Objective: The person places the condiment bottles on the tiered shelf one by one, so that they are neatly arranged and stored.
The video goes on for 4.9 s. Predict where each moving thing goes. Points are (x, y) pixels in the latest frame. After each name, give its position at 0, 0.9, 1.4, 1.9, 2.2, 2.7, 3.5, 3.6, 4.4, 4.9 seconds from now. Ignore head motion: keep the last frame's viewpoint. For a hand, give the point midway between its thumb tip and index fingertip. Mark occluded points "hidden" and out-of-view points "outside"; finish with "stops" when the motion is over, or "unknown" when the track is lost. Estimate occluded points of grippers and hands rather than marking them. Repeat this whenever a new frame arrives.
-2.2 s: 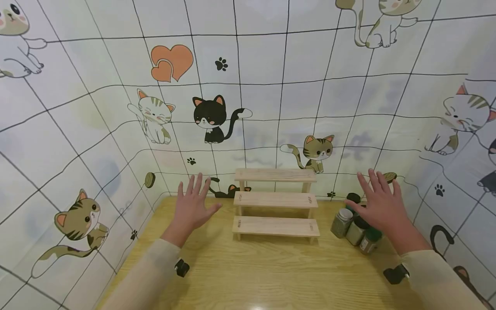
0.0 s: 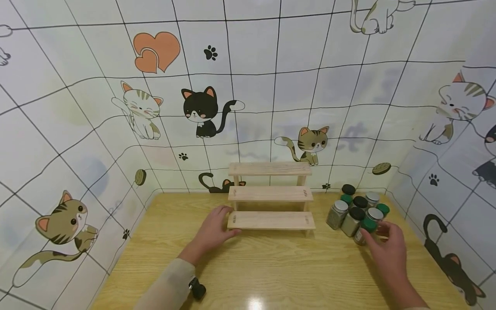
small green-capped spice bottle: (364, 231) (367, 232) (365, 225) (337, 205) (320, 190) (301, 173) (268, 157) (263, 157) (246, 155) (243, 157)
right hand: (374, 227) (374, 226) (372, 217) (342, 198) (325, 183) (305, 165) (268, 149) (265, 149) (247, 148) (244, 151)

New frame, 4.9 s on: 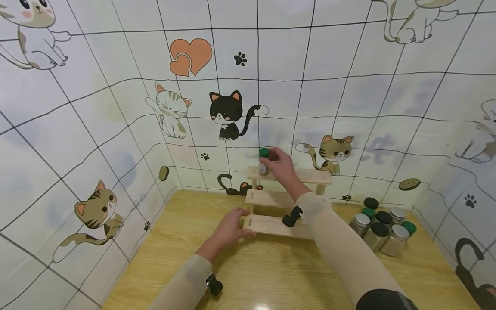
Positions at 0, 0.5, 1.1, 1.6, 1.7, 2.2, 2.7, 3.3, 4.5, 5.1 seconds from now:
silver-lidded jar of tan spice: (394, 240) (394, 240) (394, 240) (394, 240) (394, 240) (394, 240) (394, 240) (394, 240) (395, 242) (408, 241)
right hand: (265, 155) (271, 159) (293, 177) (323, 191) (331, 195) (364, 209) (389, 223) (403, 230) (401, 237) (416, 234)

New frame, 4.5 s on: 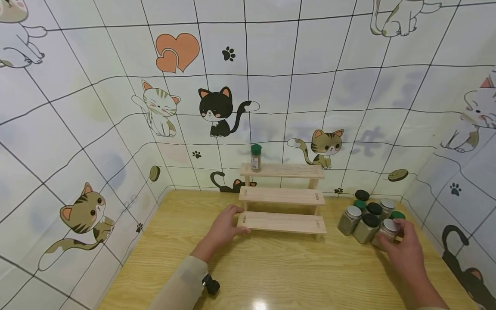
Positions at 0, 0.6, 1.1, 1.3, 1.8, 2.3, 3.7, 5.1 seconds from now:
silver-lidded jar of tan spice: (385, 233) (399, 232) (394, 225) (389, 219) (372, 209) (355, 196) (301, 160) (280, 159)
right hand: (391, 228) (405, 224) (399, 216) (394, 212) (376, 201) (358, 186) (304, 153) (282, 152)

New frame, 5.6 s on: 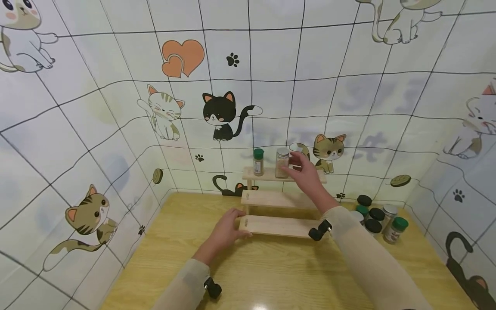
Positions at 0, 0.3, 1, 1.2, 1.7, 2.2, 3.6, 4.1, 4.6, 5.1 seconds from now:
black-lidded jar of pale spice: (372, 227) (372, 227) (372, 227) (372, 227) (372, 227) (372, 227) (369, 231) (371, 230) (377, 222) (379, 211)
right hand: (290, 159) (302, 166) (331, 188) (342, 192) (365, 205) (375, 217) (374, 230) (378, 227) (384, 219) (385, 207)

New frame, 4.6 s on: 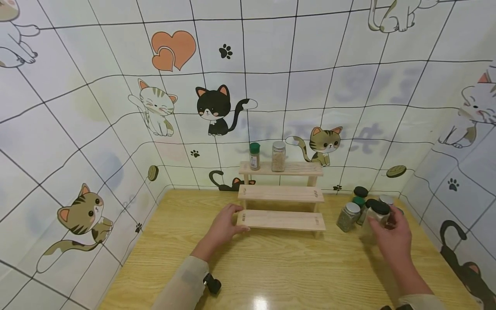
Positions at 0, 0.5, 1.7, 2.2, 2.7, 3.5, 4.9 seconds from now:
black-lidded jar of pale spice: (375, 217) (377, 206) (343, 175) (327, 165) (310, 158) (305, 158) (306, 157)
right hand: (380, 211) (381, 198) (347, 168) (332, 157) (316, 152) (310, 151) (345, 174)

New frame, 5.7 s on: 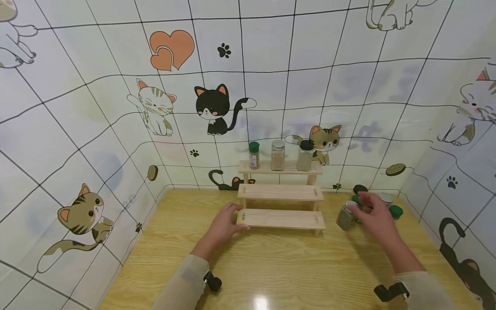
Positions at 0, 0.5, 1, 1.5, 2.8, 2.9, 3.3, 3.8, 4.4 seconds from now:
silver-lidded jar of dark herbs: (346, 216) (346, 216) (348, 215) (348, 215) (335, 195) (330, 192) (314, 188) (292, 184) (273, 181)
right hand: (356, 199) (355, 209) (354, 211) (352, 211) (338, 189) (333, 187) (316, 184) (294, 180) (274, 176)

